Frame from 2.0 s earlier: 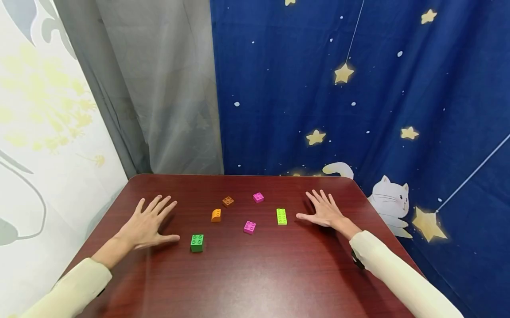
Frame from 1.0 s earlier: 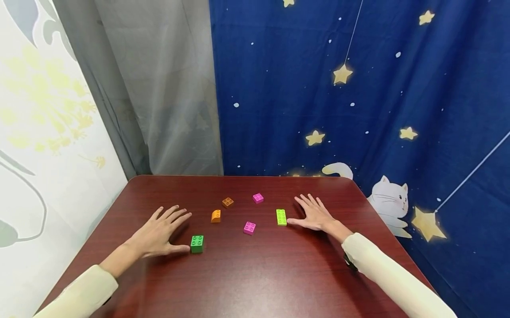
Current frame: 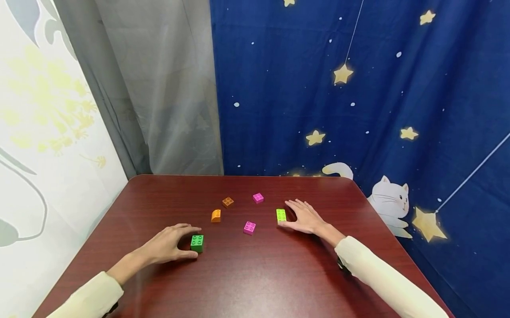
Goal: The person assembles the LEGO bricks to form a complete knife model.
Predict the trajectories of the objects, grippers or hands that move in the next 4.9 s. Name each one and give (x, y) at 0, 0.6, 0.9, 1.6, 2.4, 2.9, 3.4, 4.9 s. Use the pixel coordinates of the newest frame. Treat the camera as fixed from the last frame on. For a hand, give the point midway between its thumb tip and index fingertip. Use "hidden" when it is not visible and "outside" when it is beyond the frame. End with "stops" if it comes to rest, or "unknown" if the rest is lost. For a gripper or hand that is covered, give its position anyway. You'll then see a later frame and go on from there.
dark green square brick: (197, 243) (197, 243) (200, 243) (208, 241) (214, 241) (216, 239) stops
lime green long brick: (281, 216) (282, 217) (283, 215) (284, 215) (284, 214) (277, 209) (263, 209) (226, 230)
left hand: (194, 243) (195, 245) (198, 245) (206, 244) (211, 244) stops
right hand: (278, 213) (274, 215) (277, 215) (276, 216) (277, 214) (270, 210) (256, 210) (219, 232)

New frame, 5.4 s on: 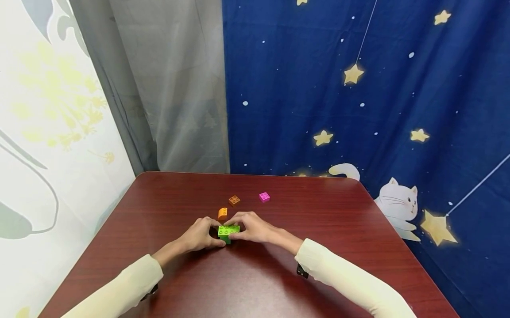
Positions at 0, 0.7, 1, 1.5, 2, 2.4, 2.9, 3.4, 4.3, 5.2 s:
right hand: (221, 232) (217, 232) (216, 233) (217, 233) (217, 234) (218, 231) (220, 225) (220, 227) (241, 225) (249, 226)

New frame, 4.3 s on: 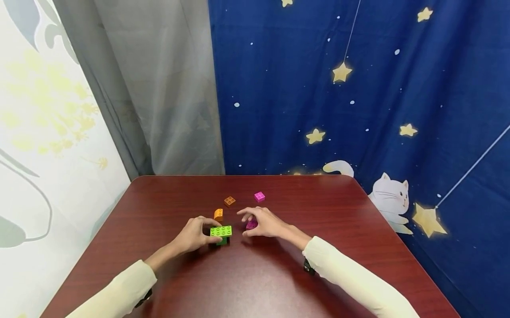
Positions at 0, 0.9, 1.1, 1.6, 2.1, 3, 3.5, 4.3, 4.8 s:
pink square brick: (251, 225) (251, 225) (251, 225) (251, 221) (243, 216) (229, 220) (223, 227) stops
right hand: (235, 224) (244, 226) (245, 225) (245, 222) (236, 217) (222, 223) (216, 228) stops

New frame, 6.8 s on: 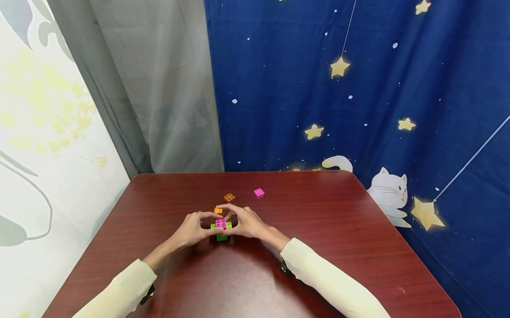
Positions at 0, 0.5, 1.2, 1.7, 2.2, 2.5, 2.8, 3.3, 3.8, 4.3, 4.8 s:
right hand: (214, 221) (215, 224) (228, 217) (242, 206) (249, 198) (253, 193) (257, 190) (256, 192) (254, 192) (252, 194) (248, 197)

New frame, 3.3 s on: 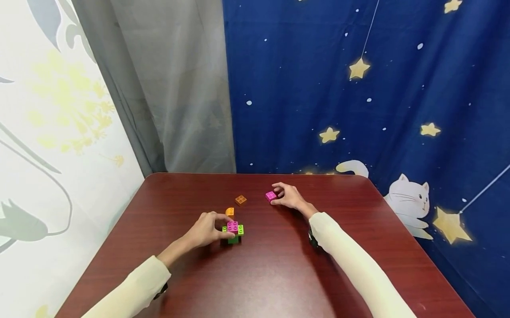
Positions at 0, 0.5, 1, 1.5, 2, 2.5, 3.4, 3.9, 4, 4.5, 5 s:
pink square brick: (271, 196) (271, 196) (269, 199) (266, 202) (257, 207) (248, 214) (233, 224) stops
right hand: (268, 195) (265, 195) (264, 197) (260, 200) (251, 207) (240, 216) (226, 227) stops

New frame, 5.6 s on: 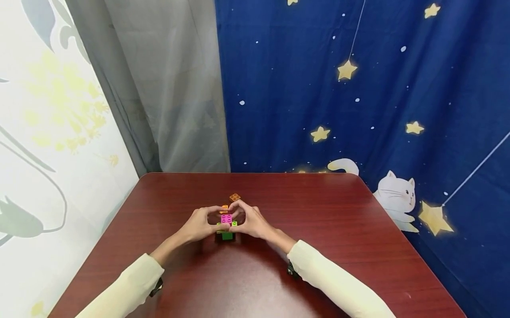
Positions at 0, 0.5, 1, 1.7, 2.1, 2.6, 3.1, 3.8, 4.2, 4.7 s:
right hand: (223, 221) (223, 222) (223, 224) (237, 204) (238, 197) (234, 195) (230, 197) (237, 200) (237, 202) (234, 204)

